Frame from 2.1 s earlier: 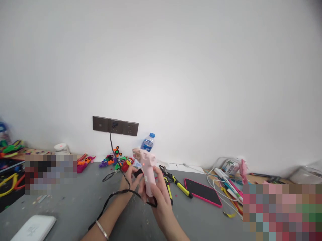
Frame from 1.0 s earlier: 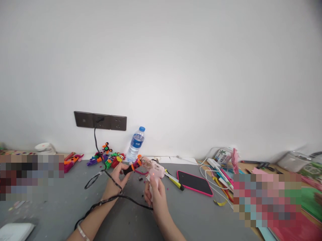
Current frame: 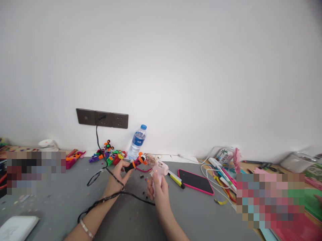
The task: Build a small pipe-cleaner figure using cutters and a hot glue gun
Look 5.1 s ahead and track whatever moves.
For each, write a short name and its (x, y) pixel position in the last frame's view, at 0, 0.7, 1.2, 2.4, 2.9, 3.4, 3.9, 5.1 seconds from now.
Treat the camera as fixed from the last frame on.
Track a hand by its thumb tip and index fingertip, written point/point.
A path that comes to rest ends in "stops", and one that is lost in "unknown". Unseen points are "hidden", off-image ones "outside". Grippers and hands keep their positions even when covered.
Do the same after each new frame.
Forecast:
pink hot glue gun: (158, 170) (155, 170) (155, 169) (75, 171) (53, 184) (57, 191) stops
orange and black pipe-cleaner figure: (136, 163) (131, 159) (132, 160) (139, 170) (140, 171) (135, 164) (135, 163) (138, 166)
left hand: (130, 168)/(129, 168) (127, 165)/(125, 166) (128, 165)/(125, 166) (133, 170)/(132, 168) (134, 176)/(133, 174) (131, 170)/(129, 168) (130, 167)/(128, 167) (133, 170)/(130, 170)
right hand: (155, 173)/(153, 183) (152, 174)/(151, 183) (153, 174)/(150, 181) (67, 202)/(91, 159) (56, 204)/(64, 172) (77, 216)/(77, 194) (148, 188)/(146, 190) (154, 169)/(154, 172)

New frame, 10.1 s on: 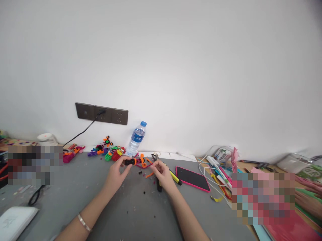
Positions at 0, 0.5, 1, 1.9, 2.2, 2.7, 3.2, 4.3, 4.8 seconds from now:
orange and black pipe-cleaner figure: (136, 161) (133, 158) (135, 160) (143, 171) (142, 170) (143, 171) (143, 171) (136, 185) (134, 182)
yellow and black cutters: (163, 171) (163, 171) (163, 171) (163, 171) (163, 171) (163, 171) (163, 171) (161, 170) (164, 178)
left hand: (130, 164)/(131, 161) (129, 162)/(127, 159) (130, 164)/(129, 159) (135, 172)/(138, 168) (135, 172)/(137, 167) (135, 172)/(137, 168) (135, 172)/(138, 168) (129, 177)/(135, 176) (127, 175)/(132, 174)
right hand: (151, 165)/(154, 169) (146, 193)/(144, 195) (152, 171)/(152, 173) (153, 165)/(153, 167) (159, 161)/(160, 161) (152, 165)/(156, 164) (155, 163)/(158, 162) (172, 171)/(163, 160) (176, 168)/(169, 161)

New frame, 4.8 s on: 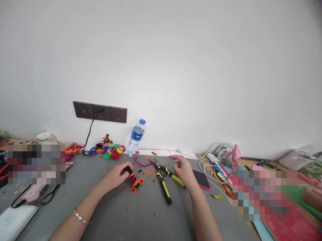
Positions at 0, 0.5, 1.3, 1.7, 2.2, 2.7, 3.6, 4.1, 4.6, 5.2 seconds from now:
yellow and black cutters: (164, 175) (163, 175) (163, 173) (165, 172) (163, 192) (162, 191) (162, 192) (164, 193) (162, 200) (162, 201)
left hand: (126, 173)/(132, 172) (126, 173)/(132, 172) (126, 173)/(131, 171) (127, 167)/(131, 171) (131, 167)/(129, 173) (131, 168)/(130, 174) (131, 168)/(130, 174) (131, 168)/(130, 174) (131, 170)/(126, 176) (131, 182)/(126, 180)
right hand: (176, 166)/(169, 158) (172, 174)/(163, 164) (173, 174)/(167, 168) (170, 168)/(167, 165) (152, 176)/(162, 184) (153, 176)/(163, 184) (153, 177)/(164, 184) (153, 177)/(164, 183) (152, 184)/(164, 190) (153, 189)/(165, 190)

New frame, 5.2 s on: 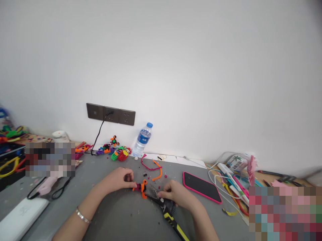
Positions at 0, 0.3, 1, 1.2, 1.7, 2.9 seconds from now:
yellow and black cutters: (168, 210) (167, 209) (171, 195) (172, 180) (167, 180) (168, 182)
blue bottle cap: (150, 125) (150, 125) (150, 125) (150, 125) (150, 125) (143, 123)
left hand: (136, 186)/(131, 183) (136, 187)/(131, 183) (136, 187)/(130, 185) (138, 184)/(129, 186) (135, 167)/(132, 171) (144, 143)/(136, 137)
right hand: (157, 195)/(170, 198) (158, 195)/(170, 198) (164, 177)/(171, 187) (172, 166)/(176, 176) (172, 173)/(171, 172) (178, 165)/(175, 162)

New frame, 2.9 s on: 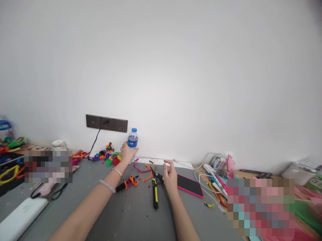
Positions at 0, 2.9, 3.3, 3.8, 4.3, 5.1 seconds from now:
small water bottle with blue label: (132, 143) hidden hidden hidden (90, 215) (94, 202)
blue bottle cap: (134, 130) (154, 169) (162, 169) stops
right hand: (165, 164)/(163, 163) (157, 159)/(152, 169) (165, 161)/(160, 171) stops

